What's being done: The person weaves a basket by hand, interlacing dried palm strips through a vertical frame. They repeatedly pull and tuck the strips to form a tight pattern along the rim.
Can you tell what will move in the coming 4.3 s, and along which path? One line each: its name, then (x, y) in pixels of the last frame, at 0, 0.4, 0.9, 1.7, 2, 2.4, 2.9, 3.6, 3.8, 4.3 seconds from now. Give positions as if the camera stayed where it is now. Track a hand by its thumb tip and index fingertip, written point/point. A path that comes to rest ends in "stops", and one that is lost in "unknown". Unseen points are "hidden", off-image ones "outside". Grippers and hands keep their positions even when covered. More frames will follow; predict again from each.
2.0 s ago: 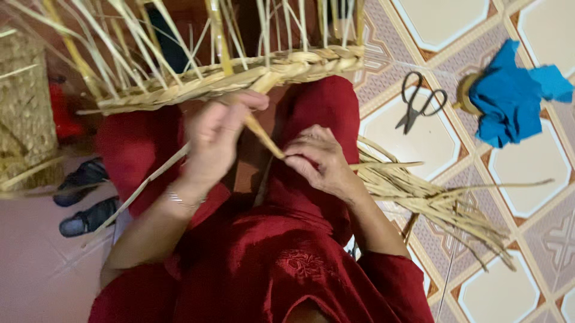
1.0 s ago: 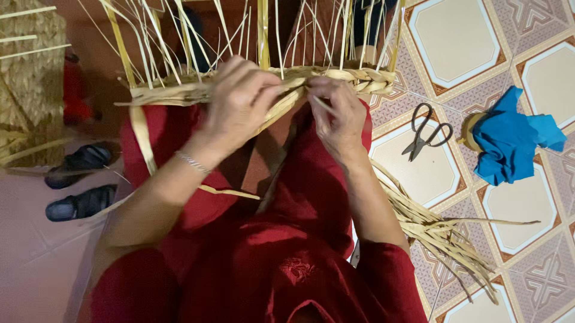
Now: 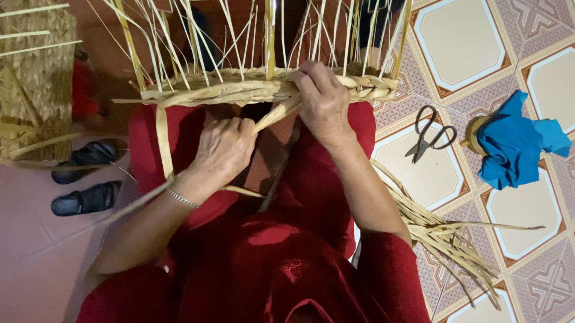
woven basket with upright frame: (268, 61) (263, 57) (265, 54) (265, 51) (262, 51) (265, 49) (263, 50) (264, 55) (263, 54) (258, 46)
long dried palm strip: (162, 112) (145, 63) (156, 55) (139, 45) (140, 27) (162, 56) hidden hidden hidden (161, 50)
left hand: (253, 132)/(244, 126) (216, 93)/(212, 91) (280, 114)/(285, 98) (78, 81)/(83, 84) (261, 71)/(261, 74) (265, 62)/(275, 70) (245, 95)/(229, 74) (245, 133)/(227, 109) (225, 109)/(222, 104) (274, 85)/(279, 68)
right hand: (297, 70)/(297, 69) (296, 93)/(290, 73) (303, 82)/(307, 74) (303, 64)/(307, 63) (304, 67)/(309, 65) (303, 61)/(304, 55) (289, 79)/(293, 78) (278, 69)/(277, 61) (280, 83)/(274, 74) (282, 62)/(289, 52)

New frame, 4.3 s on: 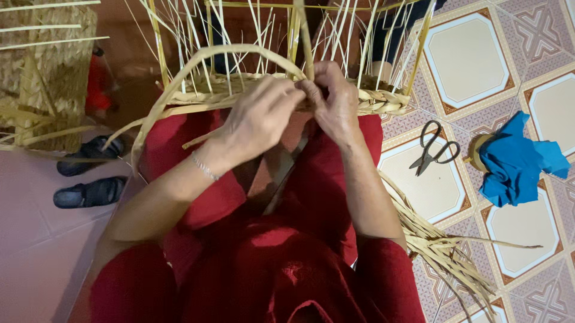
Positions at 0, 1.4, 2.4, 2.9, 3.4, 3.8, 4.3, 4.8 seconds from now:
woven basket with upright frame: (287, 65) (285, 70) (280, 79) stops
long dried palm strip: (193, 61) (326, 38) (334, 50) (304, 60) (271, 69) (246, 74) (210, 69) (188, 79)
left hand: (296, 100)/(302, 84) (278, 93)/(272, 80) (241, 80)/(250, 89) (231, 101)/(227, 117) (216, 88)/(223, 96) (190, 104)/(198, 100) (161, 98)/(170, 114) (142, 96)/(160, 114)
right hand: (303, 78)/(310, 69) (313, 71)/(312, 62) (287, 129)/(298, 98) (299, 117)/(299, 104) (346, 124)/(363, 100) (349, 115)/(362, 100) (332, 118)/(345, 101) (338, 121)/(348, 101)

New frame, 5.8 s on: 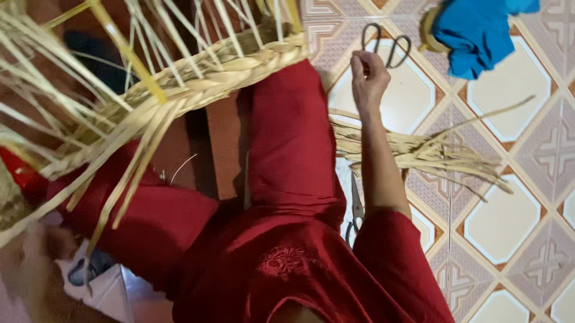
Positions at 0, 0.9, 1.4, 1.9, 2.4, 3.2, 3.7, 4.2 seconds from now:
woven basket with upright frame: (153, 67) (153, 67) (169, 58) (165, 57) (165, 56) (169, 58) (157, 43) (147, 44)
black-handled scissors: (381, 54) (366, 51) (380, 72) (279, 113) (270, 104) (255, 130) (229, 115) (228, 114)
left hand: (32, 233)/(61, 241) (178, 114)/(177, 112) (221, 54)/(221, 46) (217, 57)/(218, 63) (219, 62)/(217, 66) (218, 161)/(214, 158) (165, 144)/(138, 131) (143, 139)/(114, 125)
right hand: (352, 51)/(357, 47) (364, 53)/(353, 28) (368, 73)/(382, 59) (301, 95)/(253, 103) (273, 85)/(247, 98) (249, 140)/(249, 117) (225, 122)/(221, 85) (216, 120)/(219, 103)

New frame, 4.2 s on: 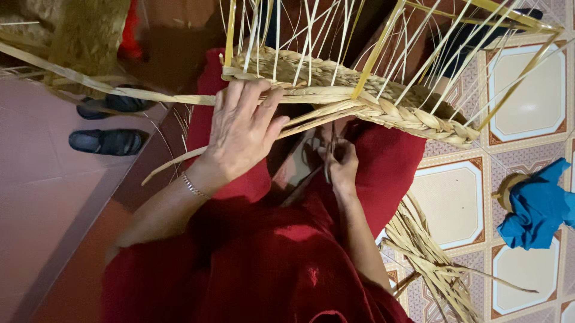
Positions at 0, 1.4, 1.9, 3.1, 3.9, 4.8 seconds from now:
woven basket with upright frame: (359, 70) (355, 83) (361, 74) (358, 73) (355, 78) (360, 77)
black-handled scissors: (333, 145) (322, 163) stops
long dried palm strip: (126, 92) (126, 92) (147, 128) hidden hidden hidden
left hand: (283, 124)/(276, 99) (290, 137)/(287, 129) (310, 88)/(313, 86) (314, 129)/(316, 110) (267, 95)/(250, 91) (272, 92)/(268, 83)
right hand: (321, 141)/(332, 131) (343, 146)/(343, 144) (340, 104)/(341, 96) (330, 96)/(331, 98) (330, 87)/(337, 91) (319, 98)/(319, 91)

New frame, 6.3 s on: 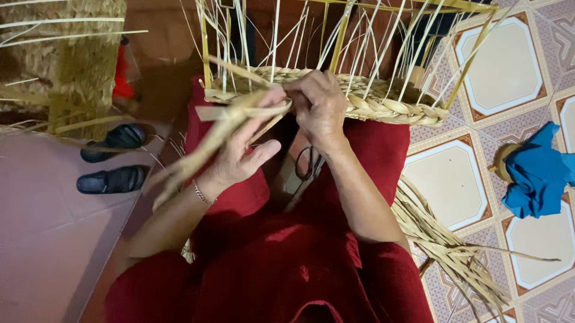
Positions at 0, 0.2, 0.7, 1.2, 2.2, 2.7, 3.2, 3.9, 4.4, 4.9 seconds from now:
woven basket with upright frame: (331, 66) (330, 65) (333, 65) (333, 63) (328, 80) (340, 74) (352, 63) (315, 66) (313, 62) (366, 53)
long dried palm strip: hidden hidden hidden hidden hidden hidden hidden hidden (444, 168) (304, 131)
left hand: (277, 139)/(281, 108) (260, 99)/(249, 77) (246, 100)/(248, 93) (192, 95)/(176, 83) (202, 98)/(191, 78) (209, 100)/(206, 102) (220, 97)/(213, 101) (203, 77)/(199, 85) (205, 34)/(197, 50) (286, 123)/(284, 102)
right hand: (294, 91)/(289, 88) (298, 95)/(285, 94) (293, 82)/(297, 84) (285, 80)/(290, 82) (373, 118)/(383, 111) (409, 100)/(456, 94) (410, 77)/(469, 59) (402, 182)/(403, 183) (442, 179)/(440, 177) (317, 149)/(316, 149)

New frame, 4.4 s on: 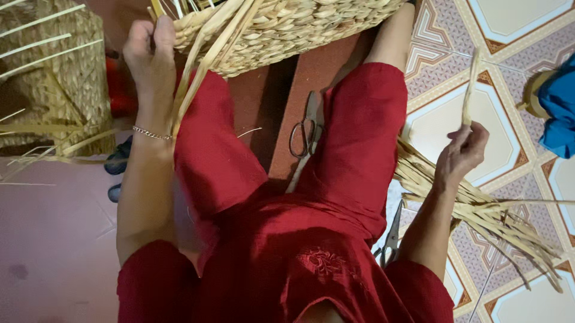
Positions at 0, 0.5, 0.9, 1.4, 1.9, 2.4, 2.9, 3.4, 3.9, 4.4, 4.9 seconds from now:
woven basket with upright frame: (279, 22) outside outside outside outside outside outside outside outside outside outside
long dried palm strip: (467, 112) (284, 103) (169, 108) (65, 126) (153, 81) (182, 85) (183, 116) outside outside hidden hidden
left hand: (165, 22)/(163, 42) (257, 98)/(249, 75) (82, 94)/(92, 64) (169, 72)/(163, 67) (287, 31)/(279, 28) (279, 48)/(273, 33) (250, 77)/(248, 72) (265, 53)/(264, 40) (250, 36)/(257, 41) (240, 64)/(218, 41) (235, 77)/(225, 86)
right hand: (467, 125)/(465, 124) (308, 120)/(307, 119) (309, 64)/(302, 58) (294, 10)/(296, 7) (301, 38)/(304, 32) (288, 7)/outside (288, 26)/(270, 16) (282, 30)/(282, 22) (278, 27)/(275, 23) (271, 38)/(268, 33) (273, 23)/(280, 26)

